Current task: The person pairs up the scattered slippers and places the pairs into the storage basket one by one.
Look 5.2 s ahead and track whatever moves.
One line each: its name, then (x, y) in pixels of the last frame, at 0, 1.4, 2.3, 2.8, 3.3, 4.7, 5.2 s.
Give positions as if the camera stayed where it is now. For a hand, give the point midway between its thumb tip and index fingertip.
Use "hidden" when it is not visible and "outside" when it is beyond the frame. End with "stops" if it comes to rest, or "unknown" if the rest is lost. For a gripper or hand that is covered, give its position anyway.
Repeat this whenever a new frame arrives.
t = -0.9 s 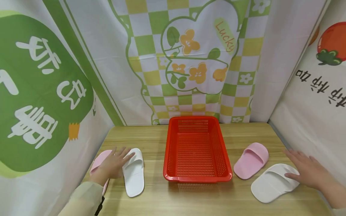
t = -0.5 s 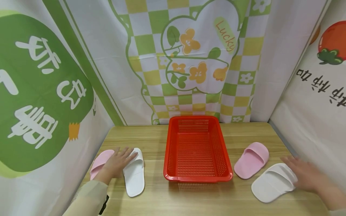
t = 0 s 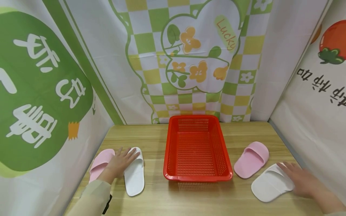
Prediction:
white slipper: (134, 172) (135, 172) (136, 172) (136, 172) (137, 171) (139, 167) (140, 164)
white slipper: (275, 182) (274, 182) (275, 182) (274, 181) (274, 181) (276, 172) (276, 168)
right hand: (276, 174) (272, 176) (273, 174) (274, 175) (274, 177) (278, 170) (279, 167)

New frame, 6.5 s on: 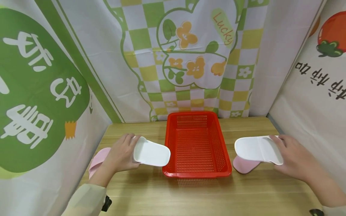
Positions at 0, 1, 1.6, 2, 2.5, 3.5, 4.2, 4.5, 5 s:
white slipper: (147, 152) (166, 150) (177, 152) (181, 153) (182, 153) (180, 154) (181, 154) stops
white slipper: (262, 149) (237, 147) (227, 148) (222, 149) (216, 151) (209, 153) stops
left hand: (137, 148) (154, 146) (165, 146) (170, 147) (174, 149) (179, 151) (180, 151) stops
right hand: (266, 148) (240, 146) (228, 145) (224, 147) (219, 148) (209, 150) (206, 151) stops

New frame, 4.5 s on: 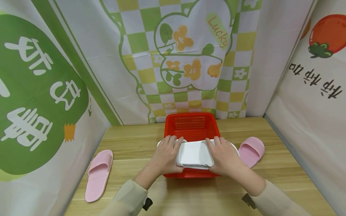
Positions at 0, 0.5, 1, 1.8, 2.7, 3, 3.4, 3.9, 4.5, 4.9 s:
right hand: (203, 151) (201, 151) (200, 150) (199, 151) (201, 149) (201, 149) (198, 148) (195, 149) (192, 149) (191, 149)

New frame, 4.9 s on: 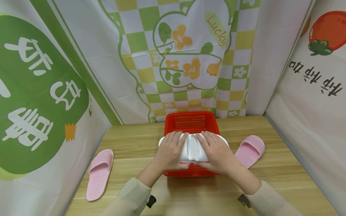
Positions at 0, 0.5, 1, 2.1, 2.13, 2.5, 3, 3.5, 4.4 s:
white slipper: (184, 148) (184, 148) (184, 149) (185, 151) (185, 151) (185, 150) (185, 150) (184, 149) (186, 141)
left hand: (184, 146) (184, 147) (184, 148) (185, 148) (185, 148) (184, 148) (184, 148) (183, 149) (172, 152)

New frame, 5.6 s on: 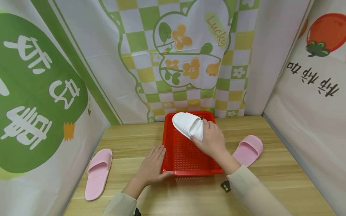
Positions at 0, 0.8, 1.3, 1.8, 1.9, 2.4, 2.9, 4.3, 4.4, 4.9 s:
white slipper: (187, 124) (189, 126) (187, 132) (185, 135) (185, 135) (183, 136) stops
white slipper: (198, 131) (196, 132) (193, 138) (190, 141) (190, 141) (187, 144) (185, 147) stops
right hand: (193, 128) (190, 130) (186, 135) (184, 135) (184, 136) (181, 138) (178, 141) (177, 144) stops

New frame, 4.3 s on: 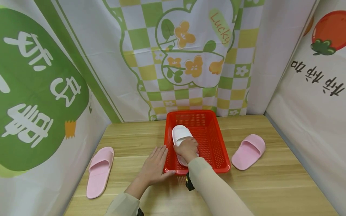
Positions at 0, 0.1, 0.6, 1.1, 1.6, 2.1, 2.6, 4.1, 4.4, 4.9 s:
left hand: (167, 158) (167, 158) (167, 158) (167, 158) (167, 158) (167, 158) (167, 158) (165, 158) (161, 156) (147, 154)
right hand: (179, 142) (179, 143) (178, 143) (178, 143) (178, 142) (177, 143) (176, 141) (191, 132) (202, 132) (223, 131)

